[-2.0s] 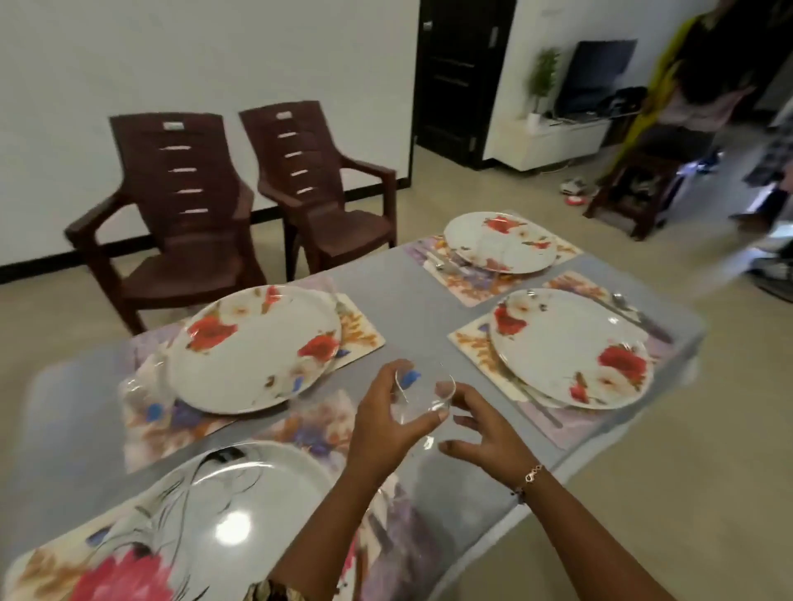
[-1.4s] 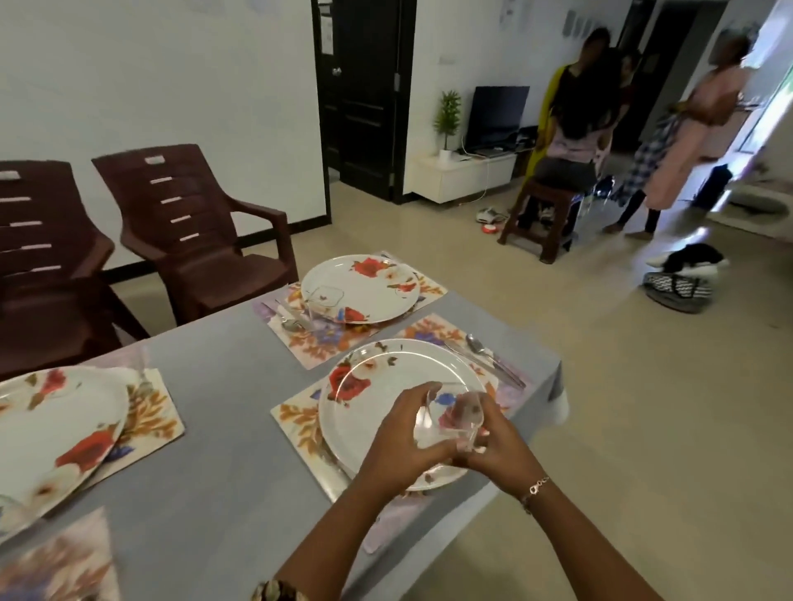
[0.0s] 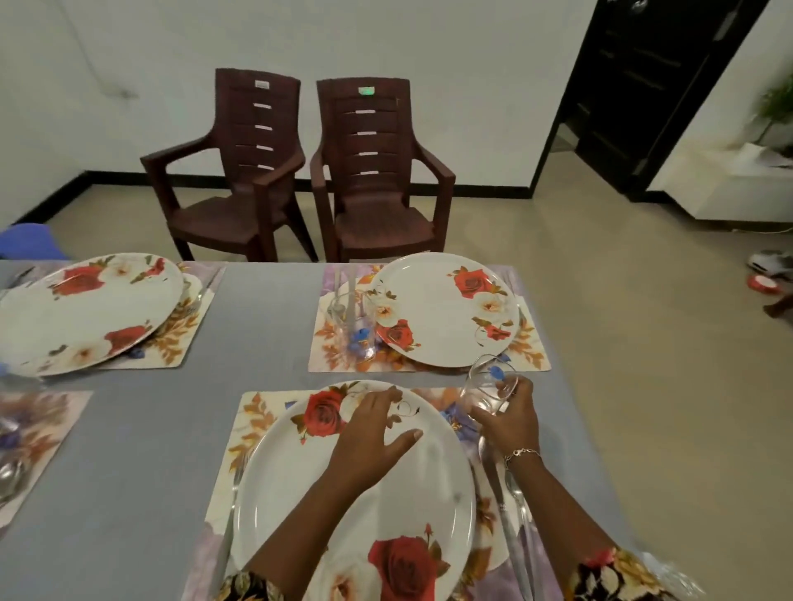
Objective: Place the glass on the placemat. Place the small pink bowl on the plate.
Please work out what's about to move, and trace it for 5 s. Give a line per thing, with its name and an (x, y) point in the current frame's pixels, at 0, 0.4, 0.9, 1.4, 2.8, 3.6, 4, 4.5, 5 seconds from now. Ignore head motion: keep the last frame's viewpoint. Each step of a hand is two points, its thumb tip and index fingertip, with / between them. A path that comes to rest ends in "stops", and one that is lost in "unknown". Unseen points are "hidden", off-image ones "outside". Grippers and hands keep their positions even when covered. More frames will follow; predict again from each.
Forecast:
left hand: (423, 425)/(405, 383) (407, 443)/(381, 403) (245, 513)/(215, 480) outside outside outside outside outside outside
right hand: (466, 403)/(500, 382) (470, 425)/(511, 390) (320, 533)/(330, 473) outside outside outside outside outside outside

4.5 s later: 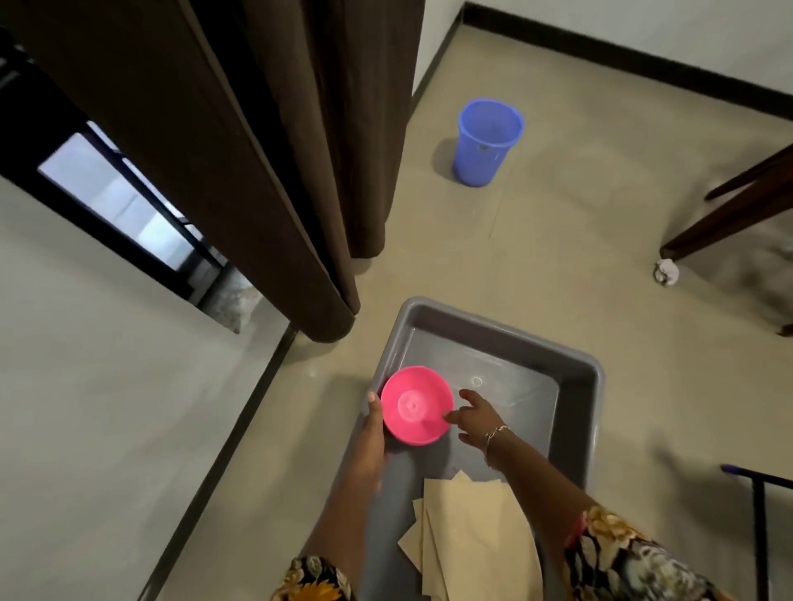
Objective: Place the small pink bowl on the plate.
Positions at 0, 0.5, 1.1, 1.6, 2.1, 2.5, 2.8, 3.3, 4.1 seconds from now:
small pink bowl: (416, 404) (464, 427) outside hidden hidden hidden hidden outside outside
left hand: (374, 394)/(394, 394) (419, 403)/(425, 410) outside unknown
right hand: (442, 418)/(457, 394) (498, 447)/(482, 405) outside unknown

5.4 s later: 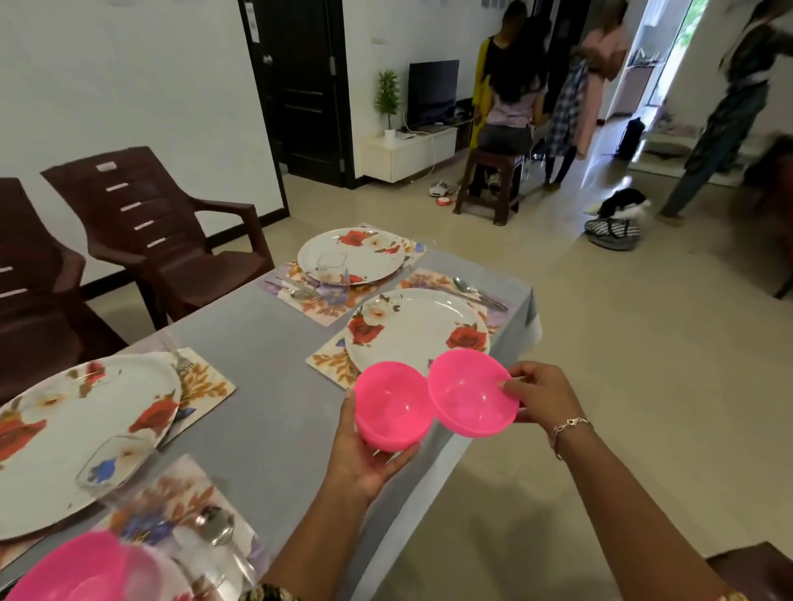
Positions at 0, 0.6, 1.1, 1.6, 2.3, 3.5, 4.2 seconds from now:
small pink bowl: (472, 393) (440, 304) (414, 298) stops
small pink bowl: (393, 404) (382, 302) (373, 291) (444, 257) (545, 218) (421, 167) (322, 183)
small pink bowl: hidden hidden hidden hidden hidden (416, 185) (320, 199)
left hand: (363, 387)/(388, 406) (359, 292)/(376, 314) (352, 281)/(367, 306) (425, 249)/(434, 270) (538, 204)/(536, 224) (413, 179)/(411, 192) (323, 194)/(319, 209)
right hand: (504, 388)/(497, 381) (463, 310)/(461, 302) (433, 306)/(432, 298) (463, 270)/(467, 268) (558, 217)/(553, 214) (425, 169)/(424, 163) (320, 184)/(319, 178)

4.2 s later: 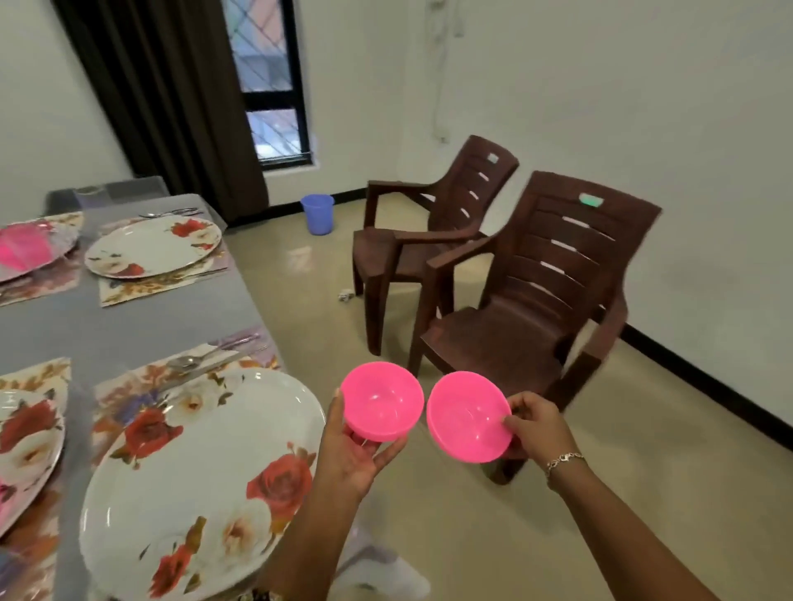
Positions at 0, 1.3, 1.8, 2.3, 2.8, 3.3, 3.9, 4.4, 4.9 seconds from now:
small pink bowl: (470, 416) (206, 378) (156, 418) (155, 422) (159, 407) stops
small pink bowl: (382, 400) (146, 481) (104, 527) (105, 524) (135, 412) (209, 271) (219, 220) (159, 220) (136, 230)
left hand: (349, 392)/(370, 405) (115, 506)/(144, 504) (72, 565)/(109, 549) (71, 561)/(107, 550) (102, 433)/(114, 440) (187, 273)/(203, 288) (183, 222)/(201, 232) (121, 223)/(135, 229) (116, 230)/(127, 234)
right hand: (504, 426)/(500, 415) (231, 360)/(223, 354) (185, 396)/(175, 393) (177, 398)/(168, 394) (170, 356)/(177, 353) (215, 258)/(210, 263) (234, 216)/(225, 219) (175, 214)/(166, 217) (152, 223)/(142, 224)

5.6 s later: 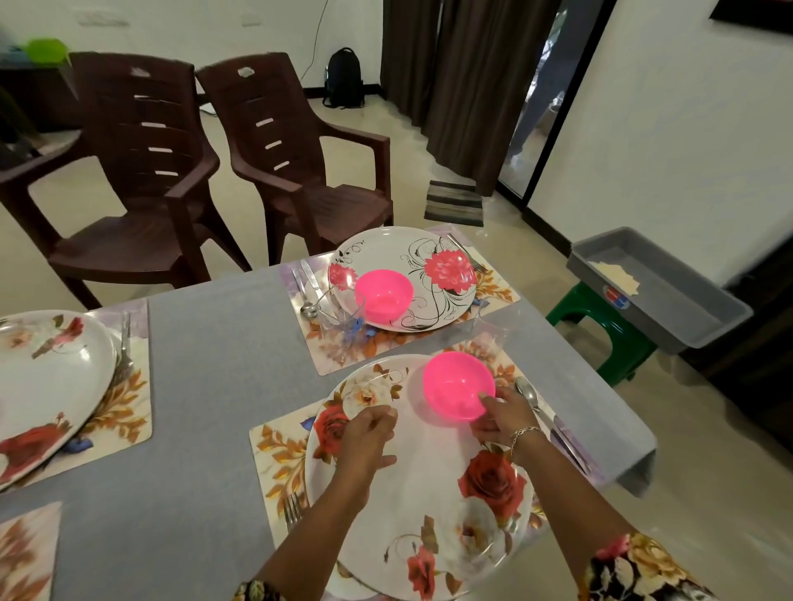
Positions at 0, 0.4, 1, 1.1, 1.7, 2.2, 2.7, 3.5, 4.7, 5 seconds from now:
left hand: (393, 409)/(391, 406) (414, 427)/(399, 389) (445, 442)/(440, 394) (445, 441)/(441, 393) (491, 453)/(469, 427) (555, 485)/(526, 459) (520, 500)/(480, 507) (424, 535)/(327, 531) (586, 484)/(493, 444) (645, 434)/(590, 439)
right hand: (478, 397)/(481, 389) (481, 397)/(490, 378) (454, 425)/(468, 370) (456, 424)/(466, 370) (514, 439)/(518, 396) (589, 448)/(579, 411) (541, 464)/(534, 454) (548, 470)/(536, 437) (602, 454)/(581, 419) (690, 439)/(664, 443)

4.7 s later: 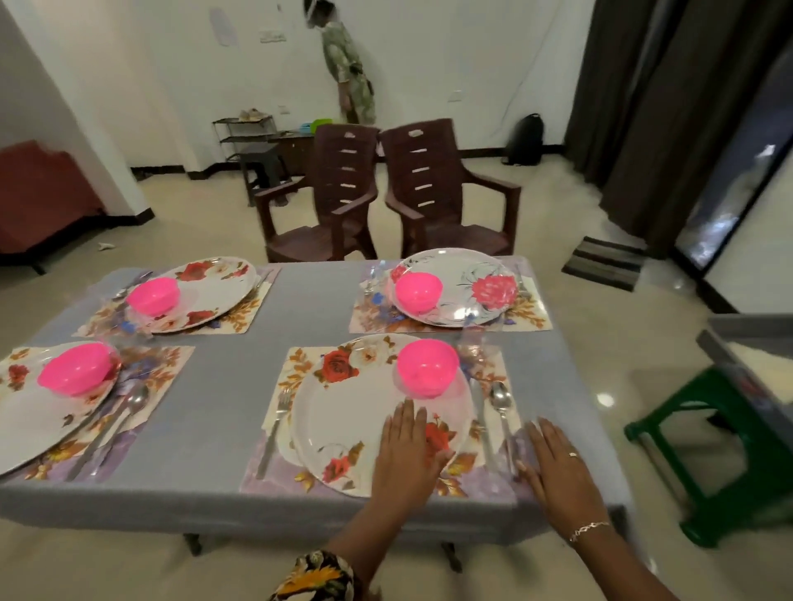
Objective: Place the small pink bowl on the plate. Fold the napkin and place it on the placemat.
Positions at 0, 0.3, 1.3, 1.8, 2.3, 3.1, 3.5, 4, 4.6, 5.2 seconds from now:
beige paper napkin: (766, 372) (766, 372) (766, 372) (766, 372) (768, 366) (756, 381) (750, 373) (740, 381) (774, 355) outside
left hand: (455, 438)/(422, 403) (568, 451)/(537, 455) outside outside (767, 342)/(748, 345) (751, 351)/(740, 355) (763, 350)/(750, 353) (753, 363)/(740, 365) (750, 341)/(748, 344) outside
right hand: (511, 448)/(532, 431) (635, 486)/(633, 502) outside outside outside (781, 371)/outside (780, 373)/(785, 381) (769, 375)/(775, 382) outside outside

